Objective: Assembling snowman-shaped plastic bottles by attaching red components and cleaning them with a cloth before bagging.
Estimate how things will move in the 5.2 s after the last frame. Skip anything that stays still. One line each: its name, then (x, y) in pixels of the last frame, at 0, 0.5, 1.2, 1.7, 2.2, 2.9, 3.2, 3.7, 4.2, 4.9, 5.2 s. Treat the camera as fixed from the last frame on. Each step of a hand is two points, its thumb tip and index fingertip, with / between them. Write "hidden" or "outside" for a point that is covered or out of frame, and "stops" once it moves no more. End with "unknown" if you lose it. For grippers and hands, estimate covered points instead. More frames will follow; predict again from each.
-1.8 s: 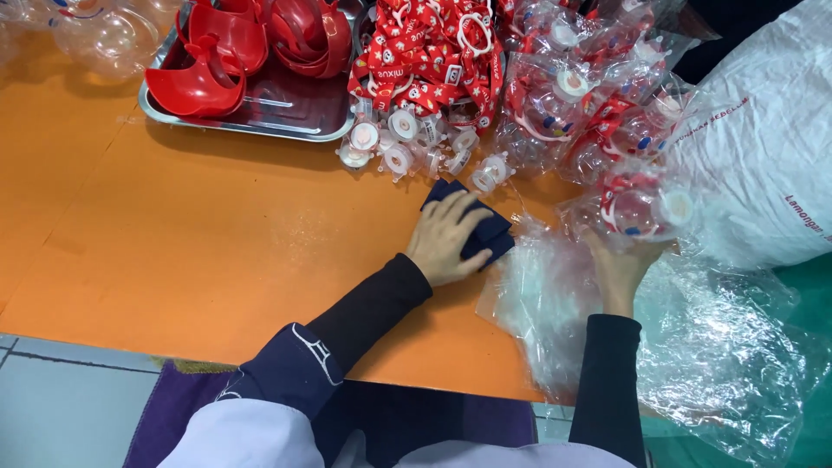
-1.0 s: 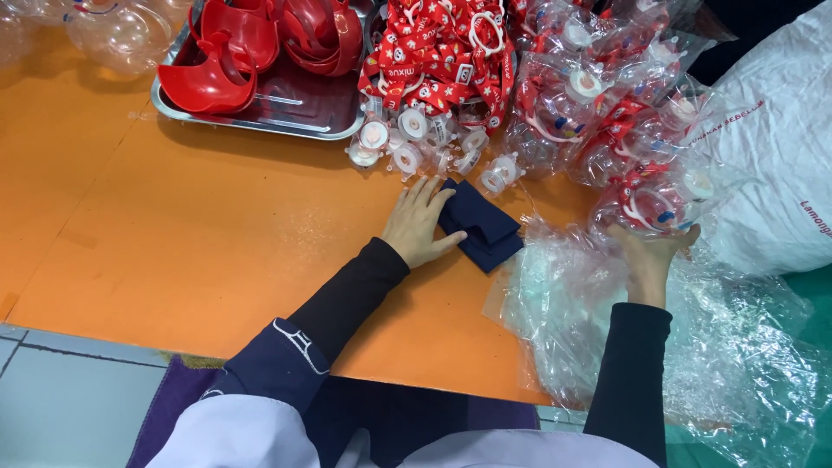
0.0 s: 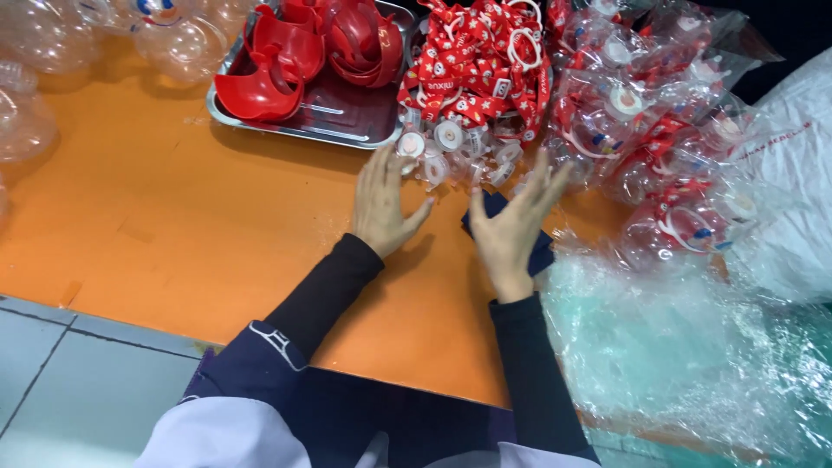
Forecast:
navy blue cloth: (510, 234) (510, 234) (510, 234) (510, 234) (510, 234) (510, 234) (510, 234) (510, 234) (513, 224) (448, 223) (420, 239)
clear snowman bottle: (174, 32) (174, 32) (174, 32) (176, 28) (175, 26) (298, 79) (376, 151) (408, 213) (407, 211) (413, 192) (415, 188)
left hand: (432, 198)/(410, 156) (304, 130)/(264, 100) (223, 74)/(141, 65) (207, 49)/(137, 49) (206, 47)/(127, 37) (314, 127)/(240, 70) (377, 199)/(327, 123) (398, 247)/(387, 163) (396, 239)/(392, 178) (400, 198)/(409, 180) (397, 191)/(412, 186)
right hand: (475, 194)/(540, 147) (366, 152)/(404, 112) (324, 147)/(337, 113) (324, 147)/(337, 115) (323, 144)/(339, 114) (335, 152)/(364, 109) (363, 188)/(406, 136) (405, 242)/(436, 188) (486, 212)/(506, 195) (429, 241)/(421, 216) (386, 268)/(371, 242)

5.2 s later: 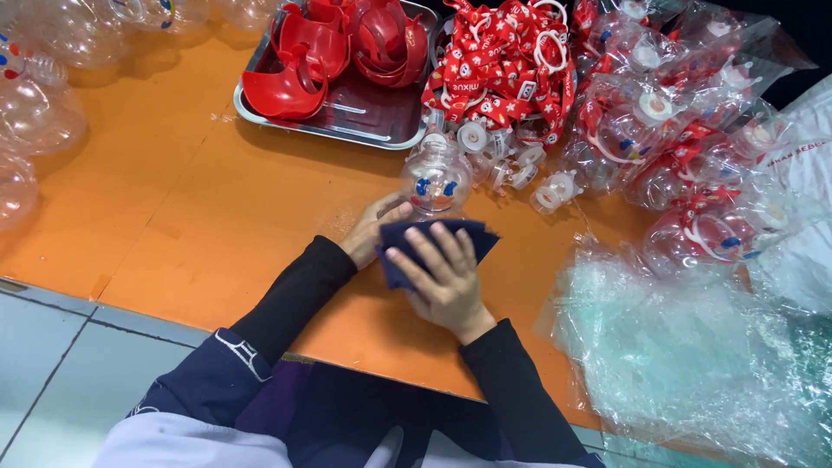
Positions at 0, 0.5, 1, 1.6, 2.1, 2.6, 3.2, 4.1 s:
navy blue cloth: (435, 248) (432, 251) (441, 247) (458, 235) (461, 229) (451, 239) (456, 232) (440, 249)
right hand: (404, 279)/(389, 253) (397, 289)/(386, 257) (408, 279)/(395, 247) (452, 259)/(448, 224) (461, 253)/(463, 214) (425, 263)/(420, 229) (454, 254)/(458, 214) (404, 281)/(391, 254)

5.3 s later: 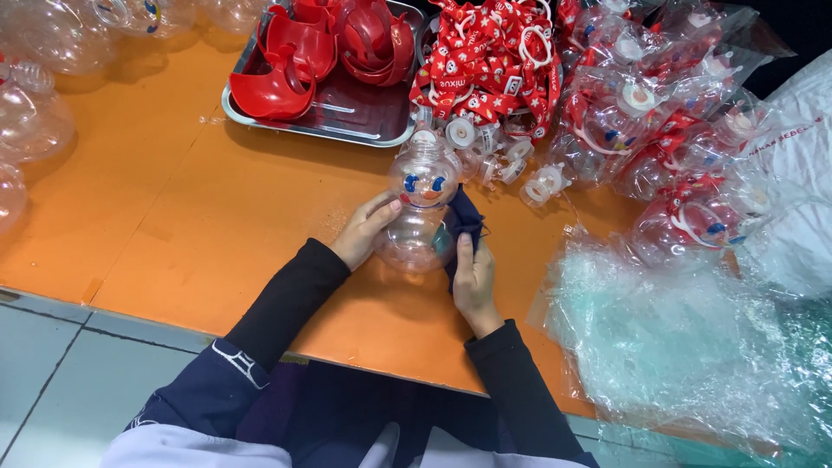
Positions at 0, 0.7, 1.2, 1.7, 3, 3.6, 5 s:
navy blue cloth: (463, 227) (461, 229) (445, 241) (436, 240) (450, 216) (445, 219) (422, 241)
clear snowman bottle: (420, 207) (418, 206) (420, 209) (415, 204) (405, 199) stops
left hand: (406, 201)/(421, 192) (410, 204)/(424, 197) (406, 207)/(419, 201) (397, 196)/(412, 189) (387, 190)/(405, 185) (387, 184)/(409, 186) (376, 181)/(411, 187)
right hand: (468, 236)/(449, 225) (466, 247)/(449, 243) (429, 267)/(419, 231) (427, 265)/(428, 224) (441, 230)/(443, 201) (429, 238)/(443, 195) (405, 266)/(404, 224)

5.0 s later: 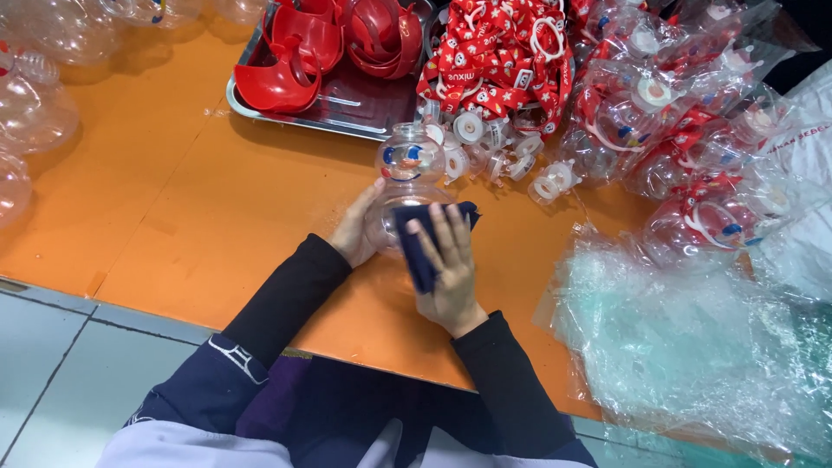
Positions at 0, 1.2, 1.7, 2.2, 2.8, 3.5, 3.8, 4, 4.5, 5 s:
navy blue cloth: (429, 238) (455, 234) (422, 240) (457, 236) (492, 217) (466, 221) (463, 221) (472, 219) (489, 221) (464, 237)
clear snowman bottle: (408, 190) (405, 189) (410, 184) (413, 200) (416, 202) (379, 161) (380, 162) (382, 164) (396, 178) (407, 193)
left hand: (384, 175)/(419, 183) (384, 194)/(419, 176) (380, 185)/(427, 193) (400, 209)/(423, 190) (398, 207)/(426, 190) (365, 165)/(394, 147) (366, 165)/(390, 149) (368, 168)/(389, 151) (420, 218)/(378, 157) (397, 196)/(403, 186)
right hand: (411, 263)/(412, 220) (437, 249)/(470, 201) (411, 263)/(400, 232) (455, 247)/(448, 211) (493, 224)/(488, 209) (478, 237)/(456, 217) (464, 231)/(455, 215) (471, 231)/(503, 199) (493, 221)/(500, 212) (459, 243)/(478, 218)

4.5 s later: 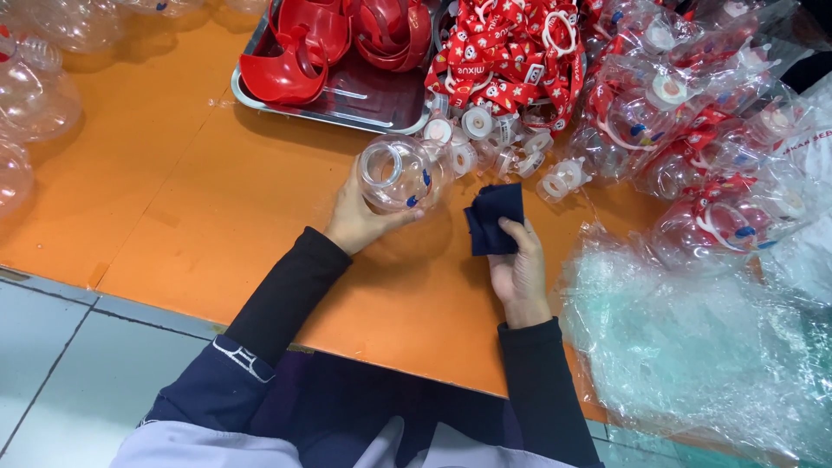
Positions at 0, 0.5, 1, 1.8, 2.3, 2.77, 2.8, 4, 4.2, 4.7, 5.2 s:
navy blue cloth: (495, 218) (471, 235) (483, 226) (510, 204) (497, 212) (483, 231) (482, 231) (474, 223) stops
clear snowman bottle: (402, 173) (412, 189) (392, 164) (392, 156) stops
left hand: (426, 215)/(384, 152) (402, 191)/(408, 181) (407, 178)/(391, 154) (413, 192)/(363, 135) (435, 263)/(434, 250) (474, 202)/(458, 195) (484, 210)/(454, 194) (478, 223)/(475, 219) (483, 224)/(475, 218) (481, 223)/(472, 216) (472, 213)/(472, 213)
right hand: (500, 218)/(507, 210) (466, 241)/(486, 215) (499, 228)/(505, 216) (513, 230)/(505, 217) (502, 223)/(520, 193) (491, 245)/(513, 191) (490, 247)/(512, 192) (495, 226)/(492, 207) (504, 223)/(494, 212) (492, 237)/(494, 214) (489, 238)/(495, 213)

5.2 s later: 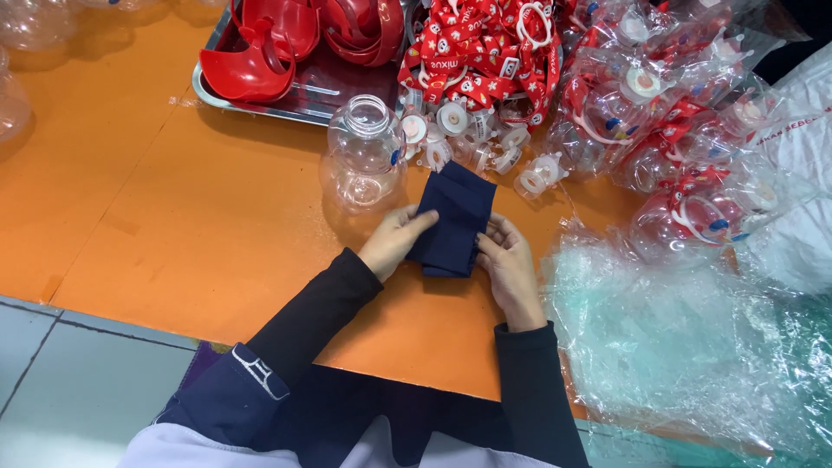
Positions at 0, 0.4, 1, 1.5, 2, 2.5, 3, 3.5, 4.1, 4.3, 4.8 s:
navy blue cloth: (451, 220) (452, 223) (456, 244) (462, 245) (467, 231) (490, 220) (414, 256) (469, 230) (396, 278) (422, 257) (431, 250)
clear snowman bottle: (364, 155) (364, 155) (364, 155) (364, 155) (364, 155) (372, 154) (393, 200) (410, 221) (385, 193) (387, 191) (393, 205)
left hand: (448, 211)/(449, 210) (457, 225)/(450, 215) (437, 226)/(442, 218) (452, 239)/(445, 235) (438, 232)/(445, 221) (386, 192)/(336, 112) (399, 217)/(402, 190) (401, 230)/(421, 207) (358, 180)/(398, 177) (357, 175)/(399, 179) (383, 203)/(410, 196)
right hand: (465, 236)/(471, 210) (472, 232)/(465, 212) (478, 239)/(483, 222) (485, 234)/(490, 258) (460, 233)/(463, 215) (495, 228)/(500, 194) (402, 281)/(390, 247) (465, 239)/(446, 206) (393, 310)/(376, 276) (420, 296)/(409, 246) (437, 282)/(425, 234)

